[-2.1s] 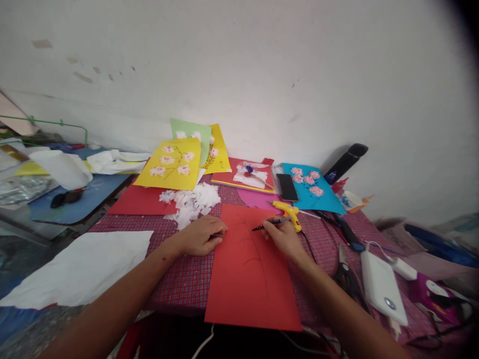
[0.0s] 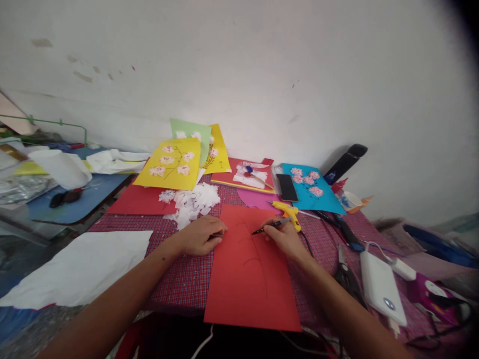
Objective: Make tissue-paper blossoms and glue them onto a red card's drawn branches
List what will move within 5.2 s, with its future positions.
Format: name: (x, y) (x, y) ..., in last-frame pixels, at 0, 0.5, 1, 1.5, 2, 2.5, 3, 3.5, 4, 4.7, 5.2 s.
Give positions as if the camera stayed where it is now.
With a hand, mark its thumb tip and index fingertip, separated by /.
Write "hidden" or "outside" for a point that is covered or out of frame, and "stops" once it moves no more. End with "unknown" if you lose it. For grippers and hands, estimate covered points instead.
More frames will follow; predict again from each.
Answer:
black pen: (268, 227) (267, 226) (271, 220) (273, 221) (273, 222) (275, 222) (288, 231) (291, 262) (286, 258) (287, 248) (290, 249)
right hand: (266, 227)/(264, 231) (265, 225)/(264, 230) (269, 220)/(268, 229) (269, 220)/(267, 227) (270, 221)/(268, 228) (272, 221)/(270, 227) (281, 228)/(277, 229) (283, 262)/(276, 256) (279, 257)/(273, 257) (280, 246)/(276, 246) (283, 247)/(279, 246)

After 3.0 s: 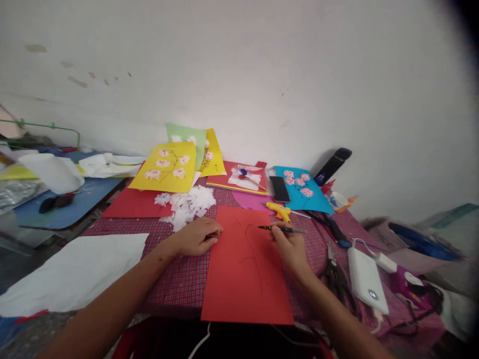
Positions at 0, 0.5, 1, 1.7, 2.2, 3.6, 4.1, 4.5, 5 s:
black pen: (280, 229) (283, 259) (279, 255) (279, 246) (282, 247) (272, 236) (250, 240) (246, 240) (251, 242)
black pen cap: (211, 235) (211, 236) (211, 236) (211, 236) (211, 235) (214, 234) (225, 236) (226, 240) (231, 242)
left hand: (215, 239)/(219, 239) (214, 239)/(219, 238) (215, 239)/(218, 238) (215, 239)/(217, 239) (215, 239)/(217, 239) (219, 238)/(223, 238) (222, 239)/(225, 239) (222, 243)/(226, 245) (226, 244)/(229, 246)
right hand: (273, 227)/(270, 228) (275, 259)/(269, 254) (272, 254)/(266, 254) (272, 244)/(269, 244) (275, 245)/(272, 244) (264, 236)/(260, 234) (241, 241)/(238, 239) (235, 240)/(231, 240) (241, 242)/(238, 241)

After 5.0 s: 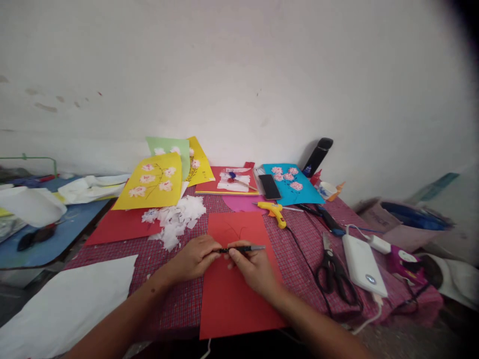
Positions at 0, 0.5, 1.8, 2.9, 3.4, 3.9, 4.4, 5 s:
black pen: (242, 248) (258, 254) (295, 222) hidden hidden hidden hidden (299, 236)
black pen cap: (223, 250) (236, 245) hidden hidden hidden hidden hidden hidden
yellow hot glue gun: (274, 209) (274, 209) (274, 209) (274, 209) (271, 208) (279, 209) (278, 234) (269, 243)
left hand: (218, 254)/(222, 255) (218, 254)/(224, 241) (201, 235)/(208, 235) (207, 245)/(212, 244) (206, 245)/(212, 244) (204, 243)/(208, 244) (203, 242)/(207, 242) (190, 222)/(184, 225)
right hand: (231, 250)/(228, 249) (249, 255)/(242, 249) (295, 222)/(289, 219) (296, 226)/(294, 224) (276, 216)/(279, 221) (277, 223)/(281, 221) (268, 245)/(264, 245) (258, 255)/(258, 261)

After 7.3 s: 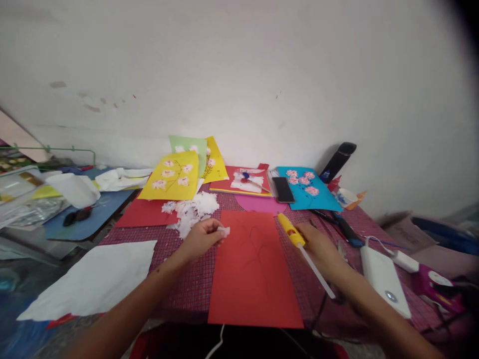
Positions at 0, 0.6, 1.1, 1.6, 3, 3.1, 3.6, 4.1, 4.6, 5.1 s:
black pen: hidden hidden hidden hidden (240, 240) (238, 243) (235, 245) (235, 246) (237, 246) (249, 255)
yellow hot glue gun: (292, 232) (286, 215) (278, 217) hidden (279, 219) stops
left hand: (228, 232)/(223, 232) (226, 226)/(222, 227) (227, 227)/(223, 229) (227, 227)/(223, 228) (229, 229)/(231, 232) (229, 230)/(231, 231) (229, 231)/(233, 232) (228, 234)/(235, 232) (228, 235)/(237, 229) (227, 241)/(235, 235)
right hand: (292, 241)/(291, 238) (281, 218)/(282, 219) (280, 217)/(275, 217) unknown

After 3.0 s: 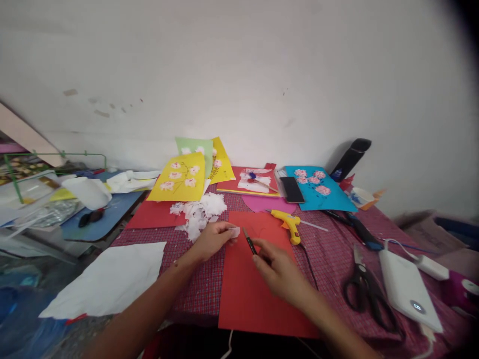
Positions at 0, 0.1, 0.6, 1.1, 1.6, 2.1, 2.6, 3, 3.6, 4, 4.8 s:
black pen: (251, 244) (249, 248) (246, 251) (246, 251) (247, 251) (260, 261) (265, 259) (257, 237) (259, 234) stops
small white tissue piece: (234, 232) (235, 231) (236, 235) (236, 235) (238, 236) (239, 240) (239, 242) (238, 245) (239, 249) (238, 250) (240, 245)
left hand: (238, 231)/(239, 234) (237, 232)/(240, 233) (238, 233)/(242, 233) (237, 236)/(243, 234) (236, 237)/(246, 230) (235, 243)/(244, 237) (235, 245)/(243, 242) (239, 247)/(247, 234) (238, 249)/(248, 231) (240, 246)/(249, 232) (240, 242)/(248, 228)
right hand: (257, 256)/(249, 244) (253, 258)/(244, 251) (252, 260)/(241, 250) (251, 261)/(241, 250) (252, 260)/(243, 256) (256, 258)/(248, 254) (258, 248)/(251, 249) (253, 243)/(249, 238) (251, 237)/(251, 239) (247, 240)/(249, 244) (240, 244)/(237, 259)

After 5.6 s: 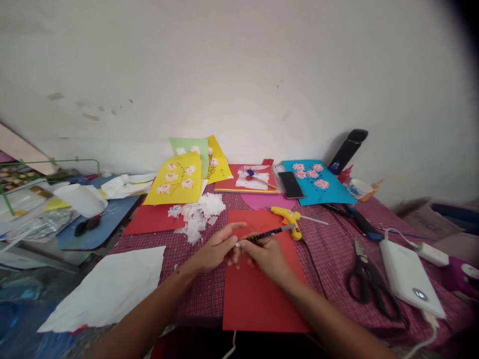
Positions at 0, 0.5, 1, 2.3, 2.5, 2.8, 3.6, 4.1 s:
black pen: (268, 233) (268, 227) (268, 226) (302, 210) (306, 208) (305, 207) hidden hidden
small white tissue piece: (239, 244) (243, 243) (242, 238) (243, 250) (244, 254) (240, 244) (239, 240) (239, 238)
left hand: (238, 237)/(245, 228) (246, 247)/(251, 243) (243, 240)/(247, 245) (247, 248)/(245, 256) (246, 252)/(245, 259) (243, 244)/(241, 250) (243, 238)/(239, 245) (243, 236)/(240, 244)
right hand: (241, 242)/(241, 253) (247, 239)/(247, 240) (250, 234)/(248, 242) unknown

